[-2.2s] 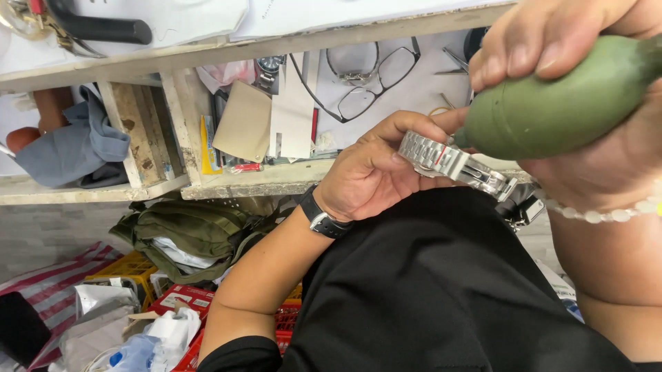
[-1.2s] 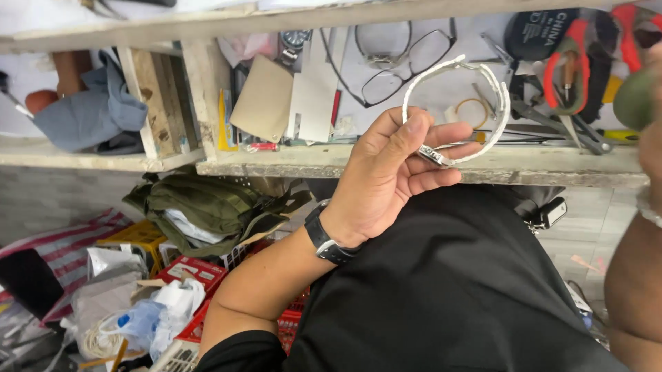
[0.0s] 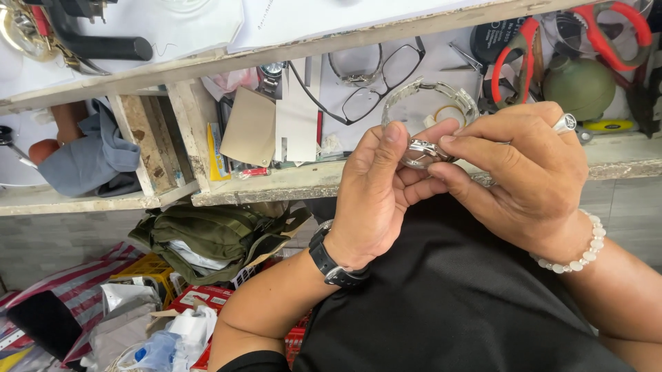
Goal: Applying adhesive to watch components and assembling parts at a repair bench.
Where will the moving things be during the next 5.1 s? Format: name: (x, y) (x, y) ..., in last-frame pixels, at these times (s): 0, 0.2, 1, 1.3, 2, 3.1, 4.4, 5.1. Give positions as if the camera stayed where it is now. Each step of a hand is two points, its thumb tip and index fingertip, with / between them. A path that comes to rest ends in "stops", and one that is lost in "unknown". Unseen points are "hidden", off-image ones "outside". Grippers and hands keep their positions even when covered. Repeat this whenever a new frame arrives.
steel watch case with link bracelet: (429, 123) (432, 125) (434, 127) (434, 113) (473, 154) (462, 128) (460, 127) (464, 156)
left hand: (393, 125)/(409, 147) (395, 125)/(415, 143) (396, 129)/(414, 146) (415, 148)/(412, 147) (458, 210)/(434, 202) (434, 147)/(436, 153) (441, 165)/(432, 159) (472, 198)/(445, 198)
right hand: (434, 160)/(450, 145) (434, 161)/(453, 144) (436, 163)/(454, 146) (444, 162)/(452, 151) (468, 151)/(479, 160) (469, 163)/(490, 154) (474, 170)/(494, 158) (486, 148)/(497, 154)

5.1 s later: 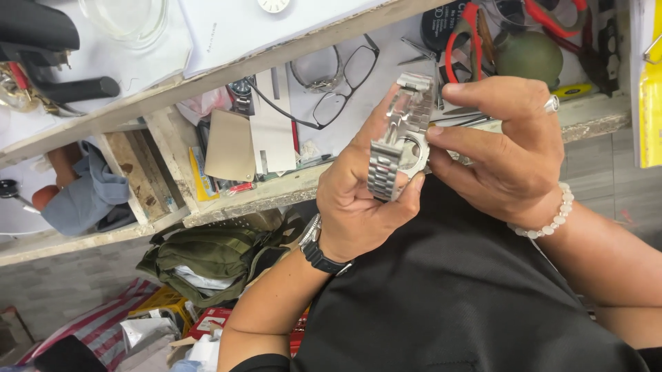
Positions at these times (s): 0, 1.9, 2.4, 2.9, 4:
steel watch case with link bracelet: (399, 139) (390, 119) (378, 125) (376, 122) (386, 125)
left hand: (415, 177)/(389, 181) (381, 144)/(386, 149) (369, 153)/(376, 141) (366, 152)/(374, 142) (365, 154)/(372, 145)
right hand: (427, 130)/(435, 133) (447, 121)/(458, 92) outside unknown

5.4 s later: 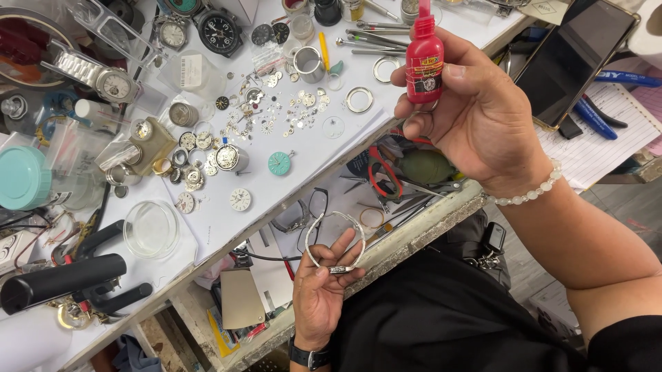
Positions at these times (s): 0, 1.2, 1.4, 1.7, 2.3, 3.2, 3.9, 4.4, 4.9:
right hand: (448, 76)/(418, 37) (444, 77)/(414, 40) (441, 78)/(416, 38) (438, 78)/(414, 34) (437, 78)/(418, 33) (419, 86)/(433, 26) (411, 90)/(443, 28) stops

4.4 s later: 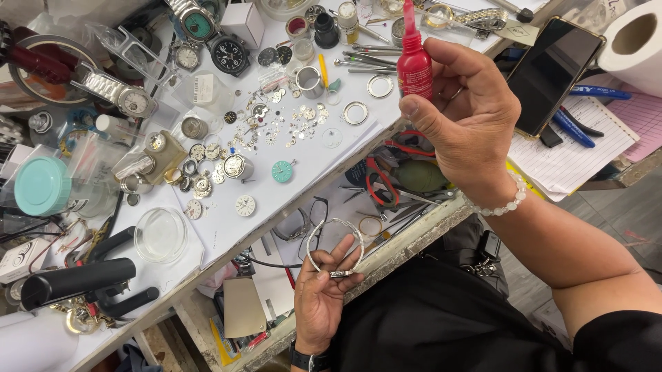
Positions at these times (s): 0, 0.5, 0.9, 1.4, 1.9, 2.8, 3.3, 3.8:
red adhesive bottle: (414, 69) (413, 70) (411, 72) (411, 75) (412, 78) (484, 156) (512, 185) (543, 96)
right hand: (403, 99)/(433, 48) (401, 99)/(433, 48) (395, 103)/(430, 51) (393, 106)/(429, 55) (391, 109)/(429, 58) (462, 171)/(459, 146) (503, 198)/(527, 162) (554, 119)/(523, 90)

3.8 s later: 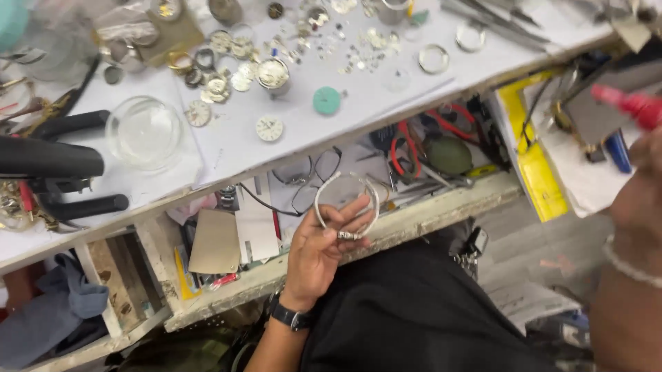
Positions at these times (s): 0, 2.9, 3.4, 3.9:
steel watch case with link bracelet: (346, 206) (347, 200) (343, 195) (338, 195)
red adhesive bottle: (641, 107) (607, 20) hidden hidden
left hand: (337, 229)/(340, 225) (335, 218)/(337, 215) (331, 217)/(334, 215) (326, 217)/(331, 213)
right hand: (660, 134)/(607, 96) outside/(659, 34) unknown

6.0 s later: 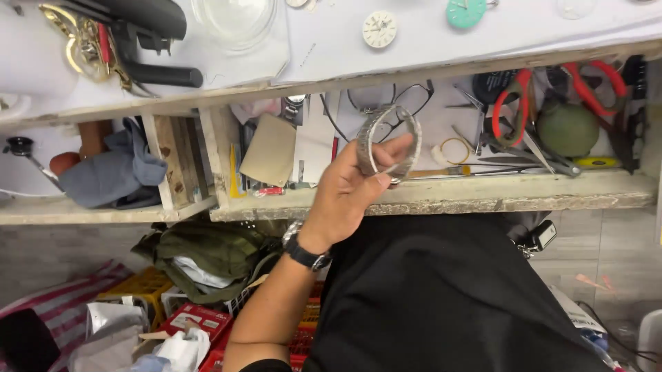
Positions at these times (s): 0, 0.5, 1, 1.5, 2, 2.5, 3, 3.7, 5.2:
steel watch case with link bracelet: (389, 143) (305, 100) outside outside outside stops
red adhesive bottle: hidden hidden (611, 167) (614, 168) (618, 161) (528, 170) (487, 188) (512, 179) (548, 160)
left hand: (391, 176)/(388, 162) (304, 145)/(308, 150) (223, 25)/outside (227, 2)/outside (259, 27)/outside (531, 162)/(542, 134) (495, 197)/(503, 178) (519, 191)/(527, 172) (556, 173)/(581, 144)

